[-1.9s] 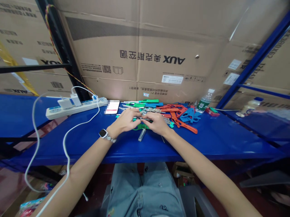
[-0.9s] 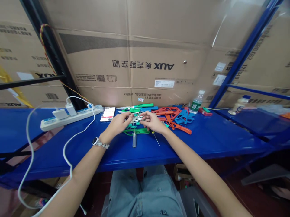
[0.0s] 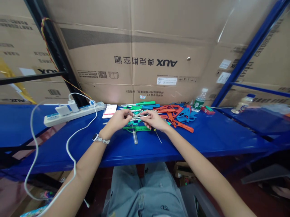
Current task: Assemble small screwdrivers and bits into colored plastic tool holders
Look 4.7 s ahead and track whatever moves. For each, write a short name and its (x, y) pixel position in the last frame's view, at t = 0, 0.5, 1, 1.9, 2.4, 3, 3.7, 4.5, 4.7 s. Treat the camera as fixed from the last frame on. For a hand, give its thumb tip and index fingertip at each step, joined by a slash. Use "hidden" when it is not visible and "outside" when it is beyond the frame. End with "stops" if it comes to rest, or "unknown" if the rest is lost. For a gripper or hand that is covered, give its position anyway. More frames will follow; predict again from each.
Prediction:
green plastic housing base half: (139, 128) (139, 128) (139, 128) (139, 128) (139, 128) (139, 128) (133, 130) stops
left hand: (130, 117)/(132, 118) (134, 115)/(132, 121) (142, 119)/(136, 124) (138, 116)/(139, 119) (137, 120)/(141, 121) (135, 125)/(139, 126) (135, 132)/(136, 131) (132, 132)/(136, 134) (132, 131)/(136, 134)
right hand: (139, 118)/(140, 116) (140, 118)/(140, 117) (137, 124)/(140, 121) (140, 116)/(143, 117) (138, 120)/(143, 121) (139, 129)/(137, 129) (139, 131)/(135, 131) (135, 141)/(140, 136) (139, 140)/(141, 140)

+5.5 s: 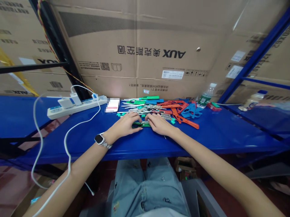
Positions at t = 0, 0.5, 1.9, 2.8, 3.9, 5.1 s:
left hand: (143, 128)/(142, 124) (141, 127)/(142, 124) (140, 126)/(141, 121) (140, 126)/(143, 124) (132, 125)/(133, 119) (128, 124)/(130, 124)
right hand: (149, 120)/(145, 121) (148, 122)/(146, 123) (147, 124)/(145, 125) (145, 128)/(142, 125) (150, 126)/(146, 125) (133, 125)/(132, 125)

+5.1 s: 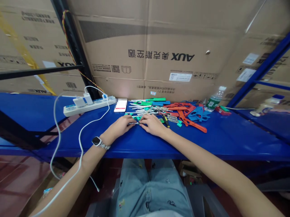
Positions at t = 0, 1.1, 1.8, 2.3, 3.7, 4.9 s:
left hand: (135, 124)/(137, 124) (135, 124)/(138, 126) (137, 123)/(139, 120) (145, 120)/(147, 119) (153, 115)/(154, 110) (152, 113)/(154, 113)
right hand: (139, 125)/(138, 125) (139, 124)/(138, 125) (153, 113)/(152, 115) (157, 120)/(155, 121) (156, 114)/(157, 115) (155, 108)/(157, 116)

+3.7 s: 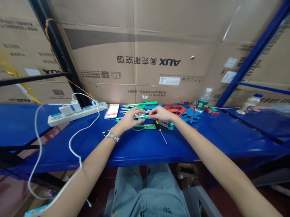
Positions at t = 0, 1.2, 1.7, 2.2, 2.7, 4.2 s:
left hand: (145, 119)/(146, 115) (143, 118)/(145, 117) (137, 122)/(141, 122) (133, 126)/(136, 126) (133, 125)/(136, 126) (136, 126)/(138, 126)
right hand: (148, 118)/(149, 119) (145, 113)/(149, 120) (144, 119)/(147, 123) (141, 125)/(143, 119) (142, 125)/(143, 121) (139, 126)/(139, 125)

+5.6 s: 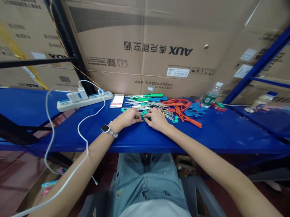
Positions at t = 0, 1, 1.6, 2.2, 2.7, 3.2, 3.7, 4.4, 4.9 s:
left hand: (141, 121)/(141, 121) (143, 122)/(142, 120) (137, 119)/(139, 116) (136, 119)/(139, 118) (139, 117)/(140, 118) (140, 119)/(140, 120) (139, 119)/(142, 117) (150, 103)/(152, 104) (142, 105)/(144, 105)
right hand: (144, 118)/(144, 119) (145, 119)/(145, 118) (146, 119)/(145, 118) (146, 119)/(145, 118) (146, 119)/(145, 118) (147, 118)/(147, 118) (146, 117)/(146, 115) (162, 111)/(160, 113) (154, 112)/(152, 113)

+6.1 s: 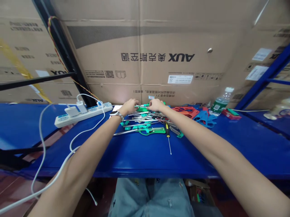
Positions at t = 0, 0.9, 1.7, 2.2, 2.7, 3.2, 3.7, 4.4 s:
green plastic housing cover half: (144, 108) (149, 117) (148, 124) (148, 129) (147, 130) (148, 130) stops
left hand: (137, 108)/(139, 107) (139, 104)/(135, 112) (142, 116)/(140, 119) (137, 119)/(134, 125) (142, 126)/(140, 129) (146, 136)/(144, 129) stops
right hand: (148, 108)/(149, 108) (153, 115)/(156, 118) (152, 125)/(153, 123) (153, 132)/(151, 128) (152, 133)/(151, 129) (153, 133)/(151, 129) (153, 134)/(152, 131) (152, 134)/(151, 132)

